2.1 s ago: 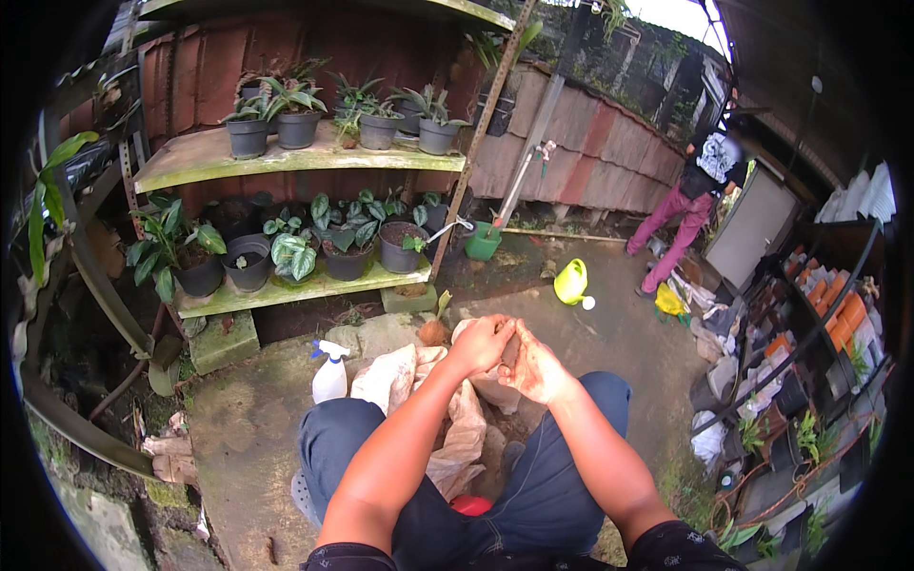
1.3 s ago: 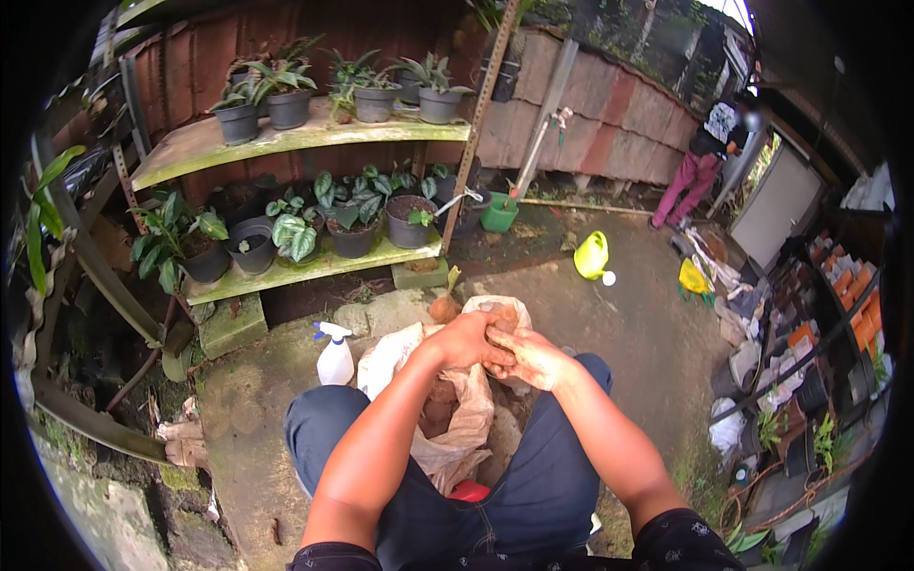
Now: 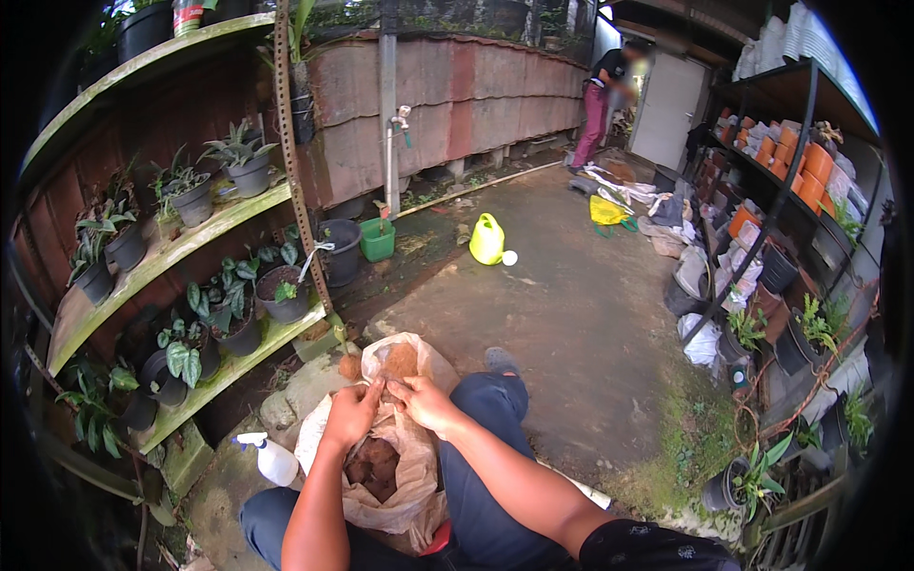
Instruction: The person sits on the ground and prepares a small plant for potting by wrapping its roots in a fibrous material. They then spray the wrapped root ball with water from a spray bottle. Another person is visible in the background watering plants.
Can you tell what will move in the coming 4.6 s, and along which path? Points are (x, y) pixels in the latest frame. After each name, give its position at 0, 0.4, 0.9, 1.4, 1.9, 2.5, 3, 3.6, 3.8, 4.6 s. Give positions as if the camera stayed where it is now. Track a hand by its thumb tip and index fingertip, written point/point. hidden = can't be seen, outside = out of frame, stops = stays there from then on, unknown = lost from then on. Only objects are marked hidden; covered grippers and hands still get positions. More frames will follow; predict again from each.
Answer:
brown lump of planting material: (387, 393) (399, 389) (369, 371) (392, 380) (385, 377) (379, 378) (378, 379) (364, 378) (371, 377) (368, 371)
left hand: (383, 381)/(380, 404) (385, 377)/(383, 402) (366, 372)/(379, 391) (385, 379)/(388, 392) (382, 384)/(375, 366) (372, 374)/(394, 383) (366, 367)/(391, 365) (341, 352)/(383, 359) (342, 357)/(376, 365) (355, 362)/(378, 364)
right hand: (388, 383)/(387, 394) (396, 375)/(392, 379) (370, 375)/(367, 386) (392, 394)/(403, 398) (388, 378)/(384, 376) (378, 390)/(391, 410) (369, 395)/(377, 391) (360, 391)/(357, 389) (358, 391)/(362, 390) (362, 375)/(368, 391)

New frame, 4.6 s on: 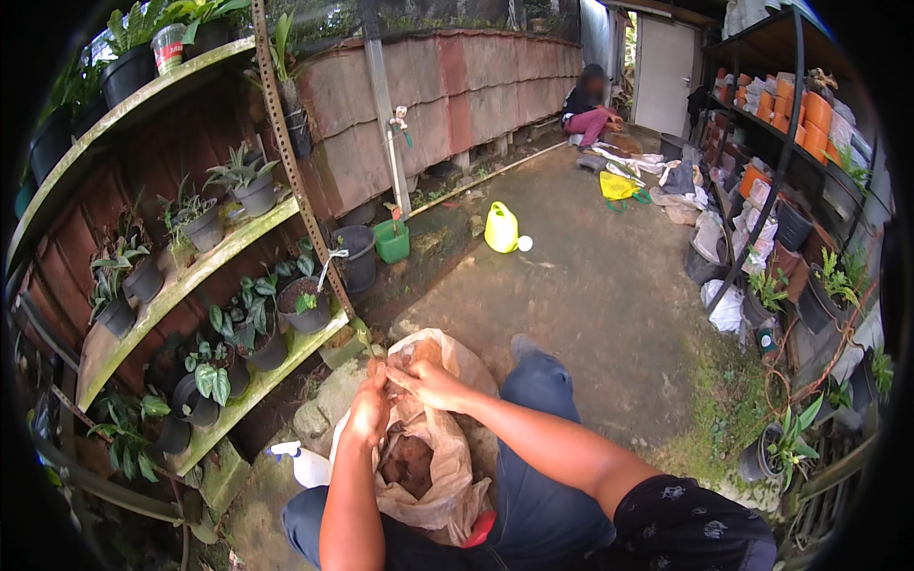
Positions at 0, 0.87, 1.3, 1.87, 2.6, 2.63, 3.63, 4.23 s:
brown lump of planting material: (393, 371) (357, 404) (281, 442) (243, 414) (312, 437) (315, 442) (322, 482) (318, 490)
large white sack of brown lumps: (410, 465) (410, 465) (410, 465) (380, 464) (392, 462) stops
crumpled clear plastic bag: hidden hidden (458, 521) (458, 521) (458, 521) (458, 521) (504, 512) (508, 511)
left hand: (379, 363)/(403, 362) (339, 386)/(365, 383) (276, 421)/(292, 424) (251, 406)/(261, 414) (313, 446)/(311, 440) (316, 451)/(313, 444) (323, 489)/(321, 484) (319, 498)/(319, 492)
right hand: (387, 375)/(395, 391) (360, 411)/(374, 422) (370, 443)/(355, 436) (380, 424)/(382, 416) (419, 446)/(426, 436) (423, 452)/(431, 442) (516, 484)/(523, 479) (495, 538)/(520, 528)

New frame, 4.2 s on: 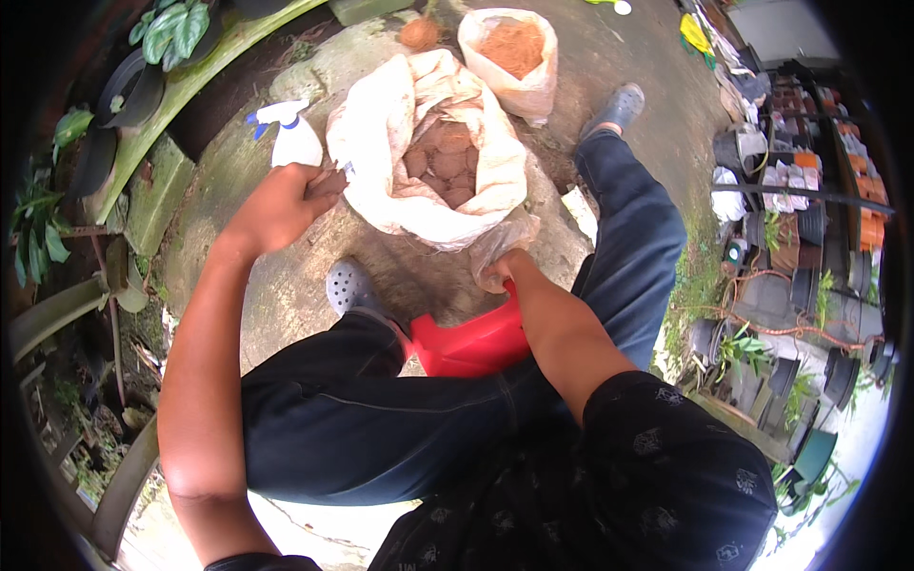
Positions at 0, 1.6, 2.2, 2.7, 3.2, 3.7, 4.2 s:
white spray bottle with blue trigger: (296, 143) (267, 207) (553, 183) (724, 247) (692, 185) (632, 207) (678, 184)
brown lump of planting material: (328, 184) (219, 168) (393, 40) (521, 79) (496, 76) (489, 79) (483, 83)
crumpled clear plastic bag: (503, 248) hidden (523, 230) stops
left hand: (332, 198)/(326, 187) (223, 169)/(225, 174) (401, 46)/(403, 41) (532, 72)/(538, 70) (506, 49)/(519, 59) (529, 51)/(536, 54) (508, 84)/(499, 93)
right hand: (482, 276)/(503, 272) (283, 143)/(286, 138) (552, 38)/(540, 58) (588, 85)/(566, 91) (577, 62)/(562, 75) (624, 57)/(604, 81) (608, 39)/(565, 65)

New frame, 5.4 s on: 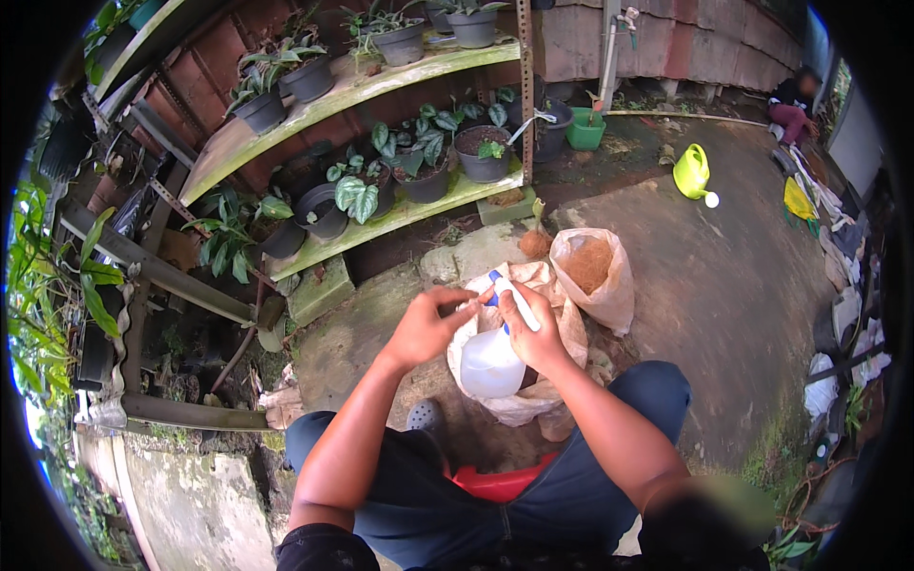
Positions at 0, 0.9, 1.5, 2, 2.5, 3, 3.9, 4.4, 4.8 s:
white spray bottle with blue trigger: (494, 357) (504, 361) (505, 357) (509, 329) (525, 327) (535, 327) (538, 346) (546, 407) (558, 409)
brown lump of planting material: (451, 304) (476, 287) (463, 313) (465, 332) (467, 350) stops
left hand: (484, 320)/(481, 301) (492, 284)/(501, 284) (478, 312)/(469, 308) (497, 356)/(467, 326) (525, 367)/(488, 337) (534, 367)/(489, 332) (549, 381)/(503, 339) (566, 410)/(522, 393) (574, 407)/(532, 391)
right hand: (500, 292)/(489, 307) (496, 300)/(497, 308) (520, 275)/(510, 297) (584, 239)/(554, 256) (586, 230)/(561, 245) (603, 229)/(581, 249) (543, 267)/(537, 281) (523, 326)/(533, 345) (537, 320)/(543, 345)

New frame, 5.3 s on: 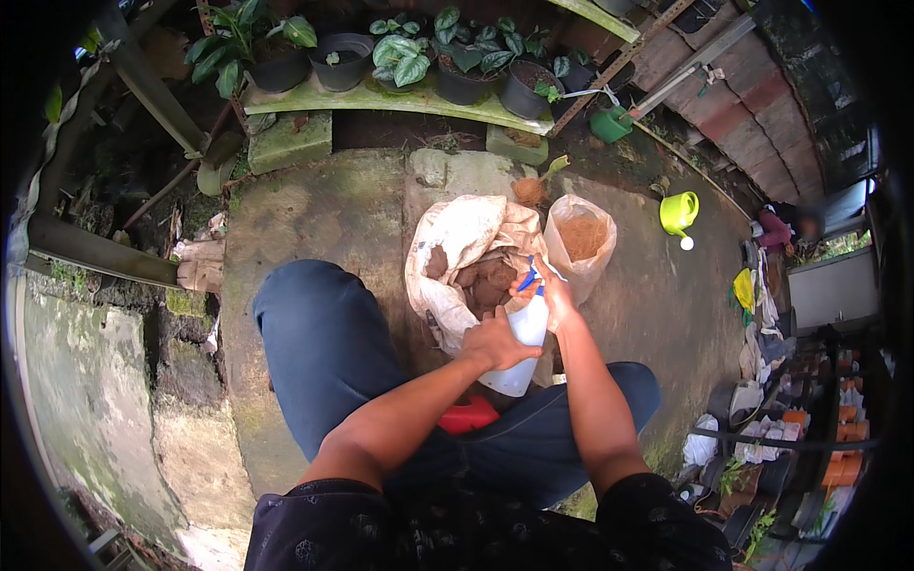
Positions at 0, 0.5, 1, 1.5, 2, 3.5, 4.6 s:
white spray bottle with blue trigger: (518, 343) (517, 335) (543, 325) (502, 341) (495, 338) (496, 370) (431, 327)
left hand: (540, 352)/(496, 317) (535, 348)/(496, 304) (548, 345)/(536, 306) (528, 343)/(500, 321) (518, 341)/(485, 315) (516, 389)/(501, 345) (447, 330)/(447, 310)
right hand: (534, 254)/(522, 269) (535, 251)/(530, 271) (584, 252)/(573, 256) (521, 250)/(517, 272) (525, 246)/(512, 271) (558, 309)/(538, 318) (495, 299)/(488, 303)

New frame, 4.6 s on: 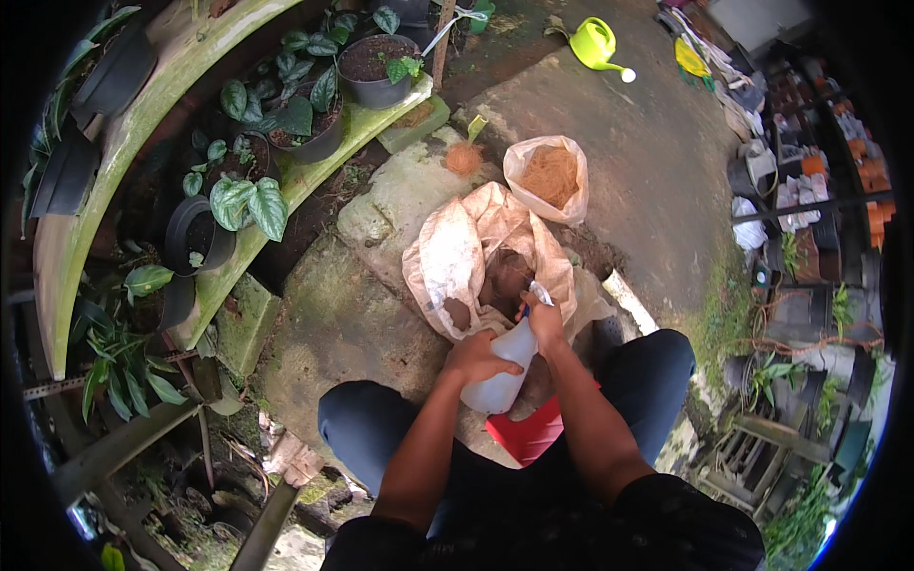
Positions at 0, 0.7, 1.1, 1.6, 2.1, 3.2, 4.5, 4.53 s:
white spray bottle with blue trigger: (500, 367) (501, 373) (492, 361) (490, 327) (580, 362) (514, 375) (523, 399) (522, 399)
brown lump of planting material: (457, 311) (457, 311) (457, 311) (457, 311) (457, 311) (457, 311) (578, 259) (579, 260)
large white sack of brown lumps: (488, 268) (488, 268) (488, 268) (488, 268) (488, 268) (500, 279) (510, 311) (510, 311)
left hand: (519, 373)/(501, 343) (521, 383)/(506, 345) (508, 372)/(494, 346) (478, 352)/(496, 310) (559, 377)/(591, 331) (438, 259)/(440, 240) (584, 235)/(588, 231) (587, 237)/(593, 236)
right hand: (525, 295)/(522, 301) (522, 300)/(516, 307) (531, 288)/(516, 297) (541, 293)/(539, 289) (631, 339)/(629, 344) (551, 335)/(551, 336) (571, 362)/(572, 362) (570, 360)/(571, 360)

